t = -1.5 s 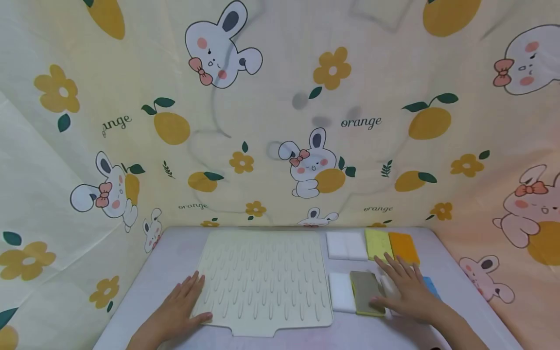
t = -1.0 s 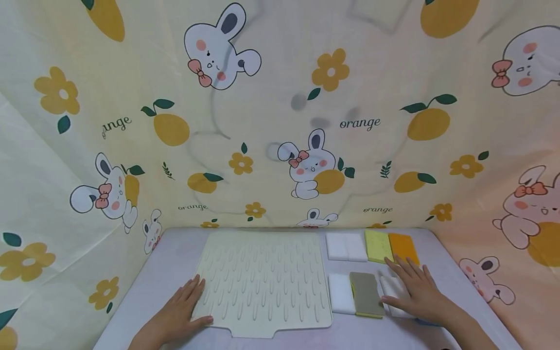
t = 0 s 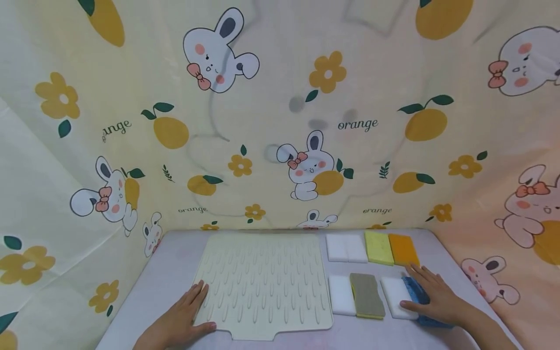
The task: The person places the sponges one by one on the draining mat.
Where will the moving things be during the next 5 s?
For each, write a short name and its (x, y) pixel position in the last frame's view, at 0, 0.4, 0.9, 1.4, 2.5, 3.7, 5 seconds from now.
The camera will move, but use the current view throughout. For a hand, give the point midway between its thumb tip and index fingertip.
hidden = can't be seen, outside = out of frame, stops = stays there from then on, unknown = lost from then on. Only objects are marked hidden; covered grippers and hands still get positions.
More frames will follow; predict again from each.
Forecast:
blue sponge: (417, 296) (417, 296) (417, 296) (425, 298) (429, 287) (346, 271) (297, 263)
right hand: (408, 285) (414, 289) (420, 294) (424, 298) (429, 285) (348, 270) (303, 261)

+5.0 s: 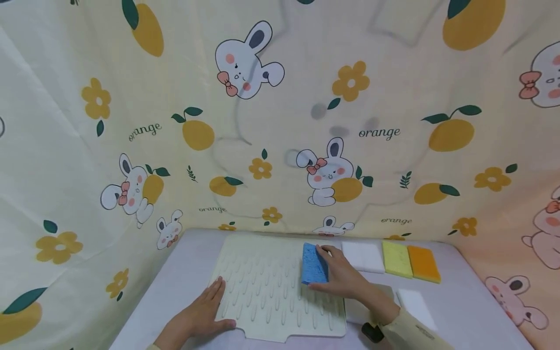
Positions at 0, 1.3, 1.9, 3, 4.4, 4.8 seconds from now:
blue sponge: (314, 265) (277, 256) (260, 251) (243, 248) stops
right hand: (318, 266) (280, 256) (265, 252) (249, 247) (247, 249) (253, 252)

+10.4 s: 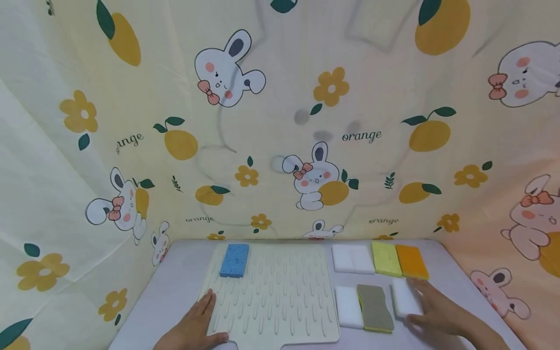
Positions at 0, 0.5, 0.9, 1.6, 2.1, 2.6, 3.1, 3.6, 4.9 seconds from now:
white sponge: (406, 298) (389, 278) (360, 271) (334, 265) (319, 260) (300, 260) (287, 259) (281, 259) (267, 260)
right hand: (411, 298) (394, 279) (365, 270) (340, 263) (324, 259) (306, 258) (293, 258) (286, 258) (272, 258)

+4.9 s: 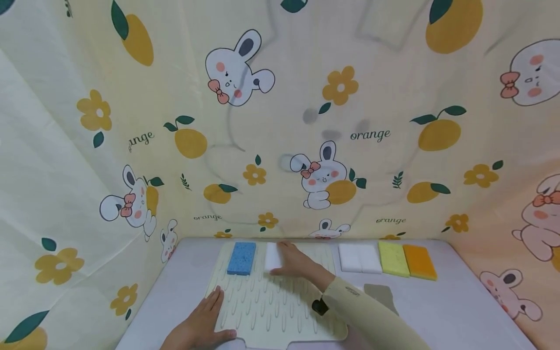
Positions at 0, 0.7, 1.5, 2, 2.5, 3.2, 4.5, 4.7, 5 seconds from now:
right hand: (279, 256) (274, 257) (273, 257) (274, 257) (283, 254) (312, 252) (382, 256) (396, 256) (408, 257)

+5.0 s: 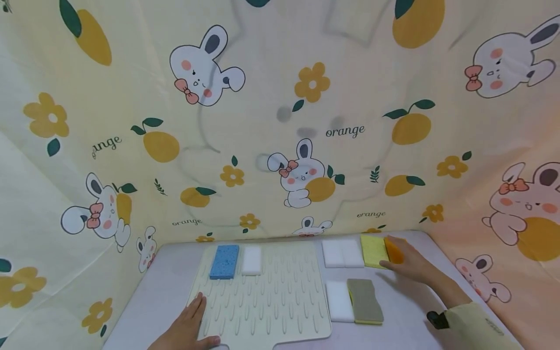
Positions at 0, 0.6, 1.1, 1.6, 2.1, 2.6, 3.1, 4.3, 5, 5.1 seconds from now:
orange sponge: (396, 253) (396, 253) (396, 253) (400, 252) (400, 252) (405, 248) (393, 244) (359, 244) (331, 245) (328, 245)
right hand: (388, 250) (402, 251) (403, 252) (404, 253) (405, 254) (408, 249) (398, 245) (363, 244) (337, 245) (333, 245)

